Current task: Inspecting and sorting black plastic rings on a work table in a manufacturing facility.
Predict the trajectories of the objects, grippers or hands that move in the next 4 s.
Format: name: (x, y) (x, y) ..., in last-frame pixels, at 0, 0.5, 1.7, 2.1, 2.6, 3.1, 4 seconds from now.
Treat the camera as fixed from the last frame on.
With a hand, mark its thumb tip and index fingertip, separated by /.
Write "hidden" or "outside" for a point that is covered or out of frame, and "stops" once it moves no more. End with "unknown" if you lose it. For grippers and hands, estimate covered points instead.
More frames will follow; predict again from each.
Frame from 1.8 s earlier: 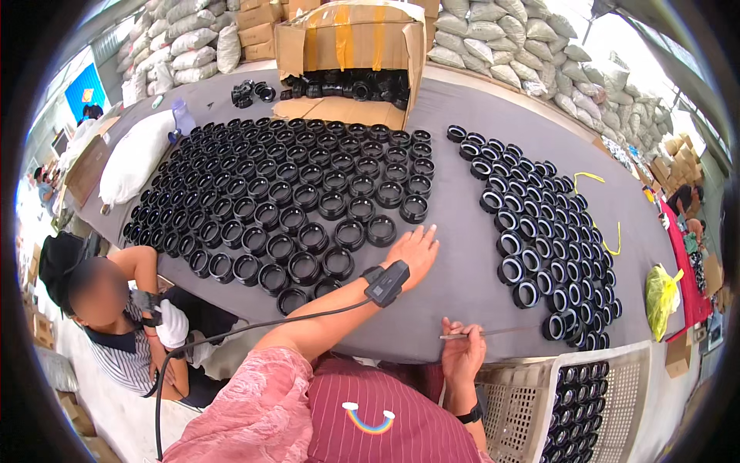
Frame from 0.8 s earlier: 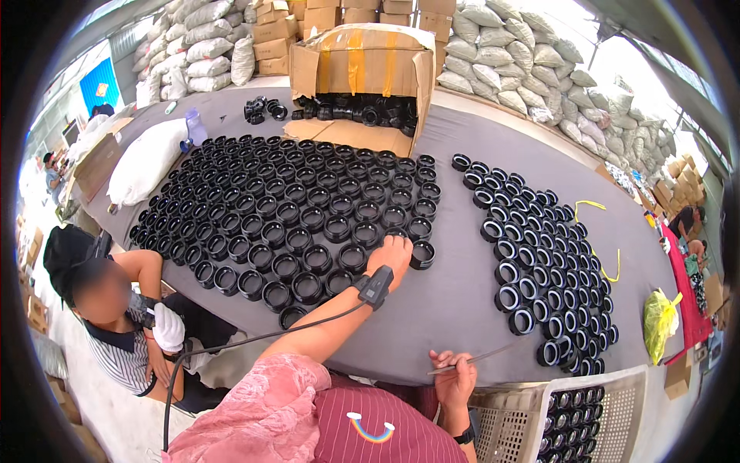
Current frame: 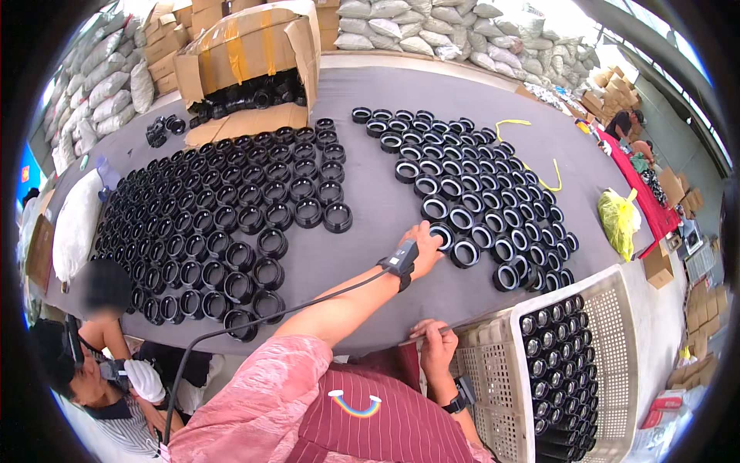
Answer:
thin metal rod: (445, 329) (434, 319) (421, 295) (444, 303) (462, 295) (432, 304) (432, 290)
black plastic ring: (439, 237) (356, 317) (351, 320) (327, 283) (304, 242) stops
black plastic ring: (465, 252) (465, 252) (465, 252) (465, 252) (468, 252) (411, 259) (362, 298)
left hand: (439, 258)/(436, 243) (360, 339)/(351, 309) (359, 338)/(349, 300) (331, 278)/(333, 251) (384, 305)/(392, 274) (409, 279)/(416, 237) (365, 321)/(353, 276)
right hand: (430, 326)/(423, 332) (384, 322)/(378, 320) (370, 319)/(367, 320) (410, 308)/(405, 313) (464, 296)/(457, 312) (441, 301)/(440, 312) (401, 299)/(389, 305)

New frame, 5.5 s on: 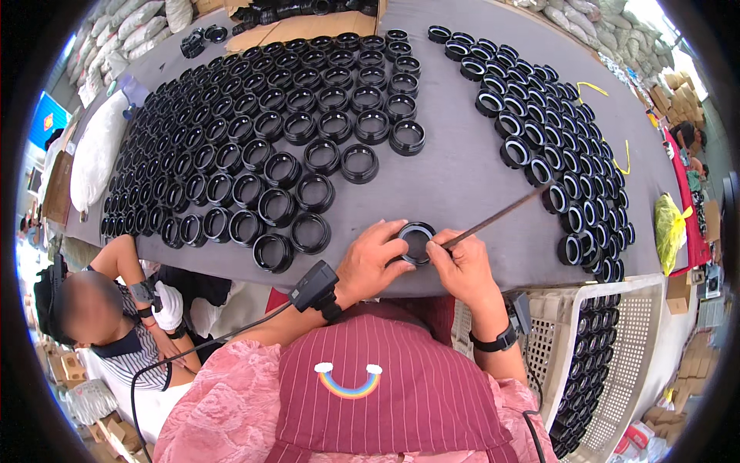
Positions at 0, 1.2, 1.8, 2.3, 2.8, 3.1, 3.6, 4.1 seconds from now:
thin metal rod: (488, 221) (513, 252) (508, 256) (489, 273) (500, 258) (486, 272) (490, 240) (496, 261)
black plastic ring: (415, 243) hidden (399, 169) stops
black plastic ring: (515, 152) (515, 152) (501, 166) (414, 251) stops
left hand: (411, 268)/(401, 252) (424, 182)/(433, 160) (492, 187)/(493, 174) (403, 279)/(401, 255) (400, 276)/(398, 264) (401, 275)/(400, 260) (404, 273)/(399, 229) (415, 271)/(403, 221)
right hand: (431, 245)/(434, 247) (486, 247)/(480, 251) (471, 256)/(458, 260) (442, 266)/(439, 267) (441, 254)/(443, 257) (432, 246)/(432, 246) (427, 256)/(426, 258) (438, 242)/(442, 245)

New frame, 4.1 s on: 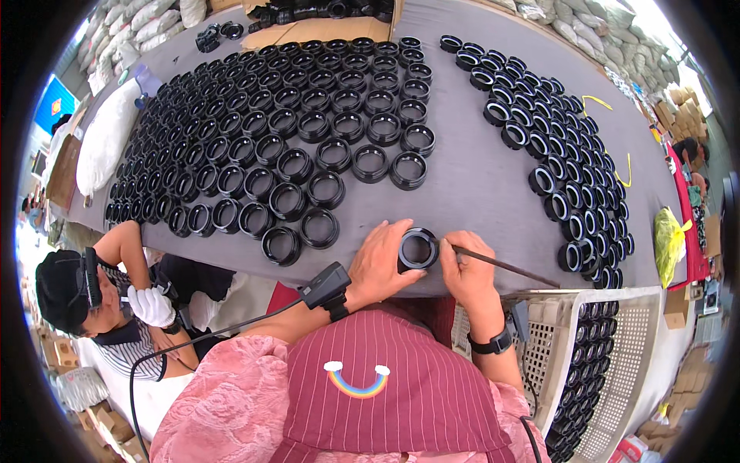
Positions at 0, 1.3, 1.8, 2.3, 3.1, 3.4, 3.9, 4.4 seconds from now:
thin metal rod: (499, 264) (542, 211) (529, 228) (512, 248) (509, 244) (492, 266) (522, 270) (571, 232)
black plastic ring: (417, 249) (362, 202) stops
black plastic ring: (541, 179) (541, 179) (509, 187) (426, 246) (424, 255) (423, 255) (422, 224) (406, 211)
left hand: (420, 271)/(411, 221) (418, 267)/(430, 244) (422, 277)/(431, 247) (425, 274)/(421, 221) (411, 277)/(409, 262) (412, 276)/(412, 245) (418, 244)/(424, 209) (424, 278)/(439, 252)
right hand: (444, 243)/(447, 246) (550, 197)/(532, 208) (498, 196)/(503, 204) (477, 242)/(464, 249) (451, 253)/(454, 256) (432, 257)/(430, 258) (506, 249)/(495, 246) (556, 201)/(557, 198)

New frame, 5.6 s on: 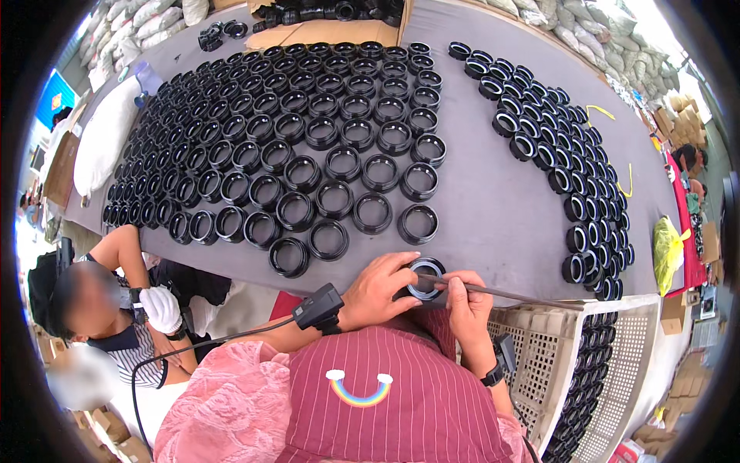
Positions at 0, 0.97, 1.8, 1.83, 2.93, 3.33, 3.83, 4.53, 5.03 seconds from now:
thin metal rod: (499, 293) (513, 290) (528, 306) (531, 309) (522, 287) (503, 296) (503, 292) stops
black plastic ring: (425, 279) (427, 277) hidden hidden (384, 249) stops
black plastic ring: (572, 269) (572, 269) (572, 269) (572, 269) (458, 268) (424, 275) (422, 274) (429, 275) (424, 271)
left hand: (414, 302)/(415, 278) (415, 298)/(415, 285) (388, 283)/(407, 249) (385, 280)/(406, 247) (408, 308)/(416, 291) (417, 308)/(415, 263) (414, 301)/(410, 283) (406, 295)/(416, 292) (406, 293)/(412, 290)
right hand: (448, 281)/(441, 278) (449, 286)/(452, 286) (499, 275)/(494, 272) (503, 272)/(499, 268) (473, 277)/(466, 277) (457, 284)/(445, 283) (458, 284)/(447, 287) (459, 287)/(454, 291) (442, 283)/(443, 281)

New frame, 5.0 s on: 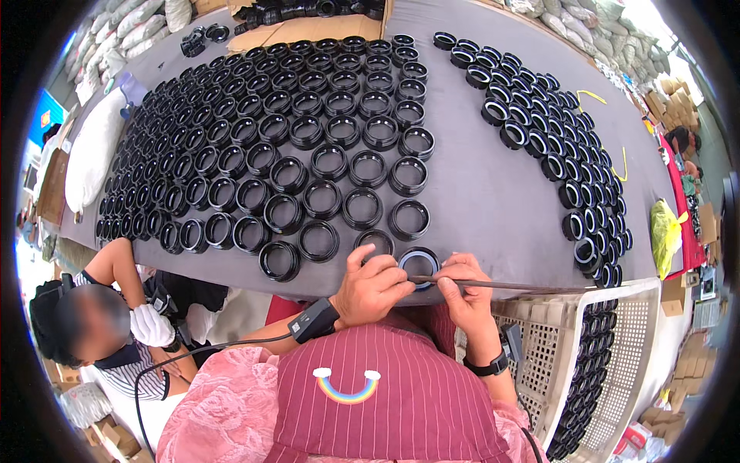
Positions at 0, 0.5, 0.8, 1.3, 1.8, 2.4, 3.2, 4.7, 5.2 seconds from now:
thin metal rod: (497, 285) (496, 281) (492, 279) (513, 261) (496, 275) (453, 218) (506, 221) (475, 226) (483, 226)
black plastic ring: (419, 267) (421, 265) (421, 265) (422, 265) (434, 282) (425, 267) (410, 258) stops
left hand: (401, 291)/(408, 288) (399, 289)/(414, 285) (400, 288)/(414, 287) (406, 285)/(415, 283) (415, 286)/(421, 288) (409, 259)/(417, 248) (339, 280)/(320, 233) (345, 301)/(335, 277) (341, 302)/(331, 279)
right hand: (437, 280)/(438, 277) (433, 273)/(433, 270) (427, 271)/(429, 267) (447, 269)/(451, 272) (504, 260)/(488, 276) (450, 262)/(452, 246) (473, 254)/(468, 256) (467, 261)/(469, 259) (468, 260)/(477, 255)

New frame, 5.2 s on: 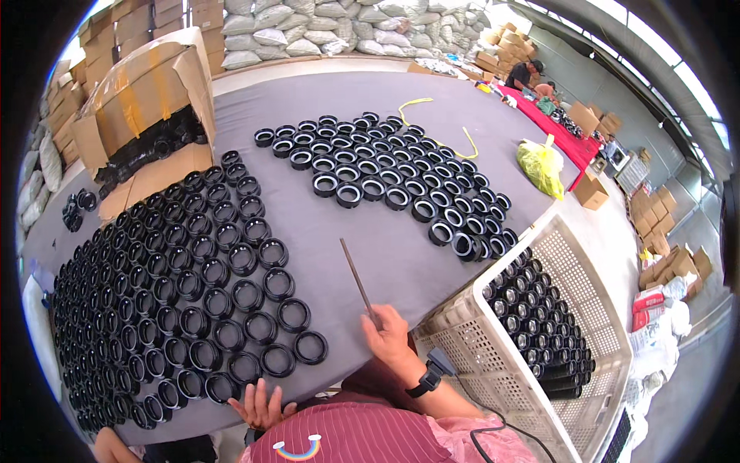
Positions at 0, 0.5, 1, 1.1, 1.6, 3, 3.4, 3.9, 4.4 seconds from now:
thin metal rod: (360, 285) (425, 291) (575, 343) (574, 339) (561, 322) (497, 314) (454, 335) (459, 342) (451, 339)
black plastic ring: (462, 245) (462, 245) (462, 245) (462, 245) (475, 247) (390, 312) (391, 318) (382, 322) (382, 323)
left hand: (294, 403)/(274, 390) (289, 406)/(273, 394) (436, 319)/(433, 303) (451, 296)/(446, 282) (475, 252)/(457, 251) (381, 331)/(384, 311) (385, 341)/(386, 301) (375, 346)/(375, 308) (380, 346)/(379, 305)
right hand: (364, 317)/(369, 309) (414, 326)/(410, 324) (537, 353)/(524, 354) (537, 349)/(525, 349) (525, 345)/(515, 344) (448, 325)/(442, 317) (415, 319)/(409, 311) (418, 325)/(414, 318) (405, 325)/(403, 320)

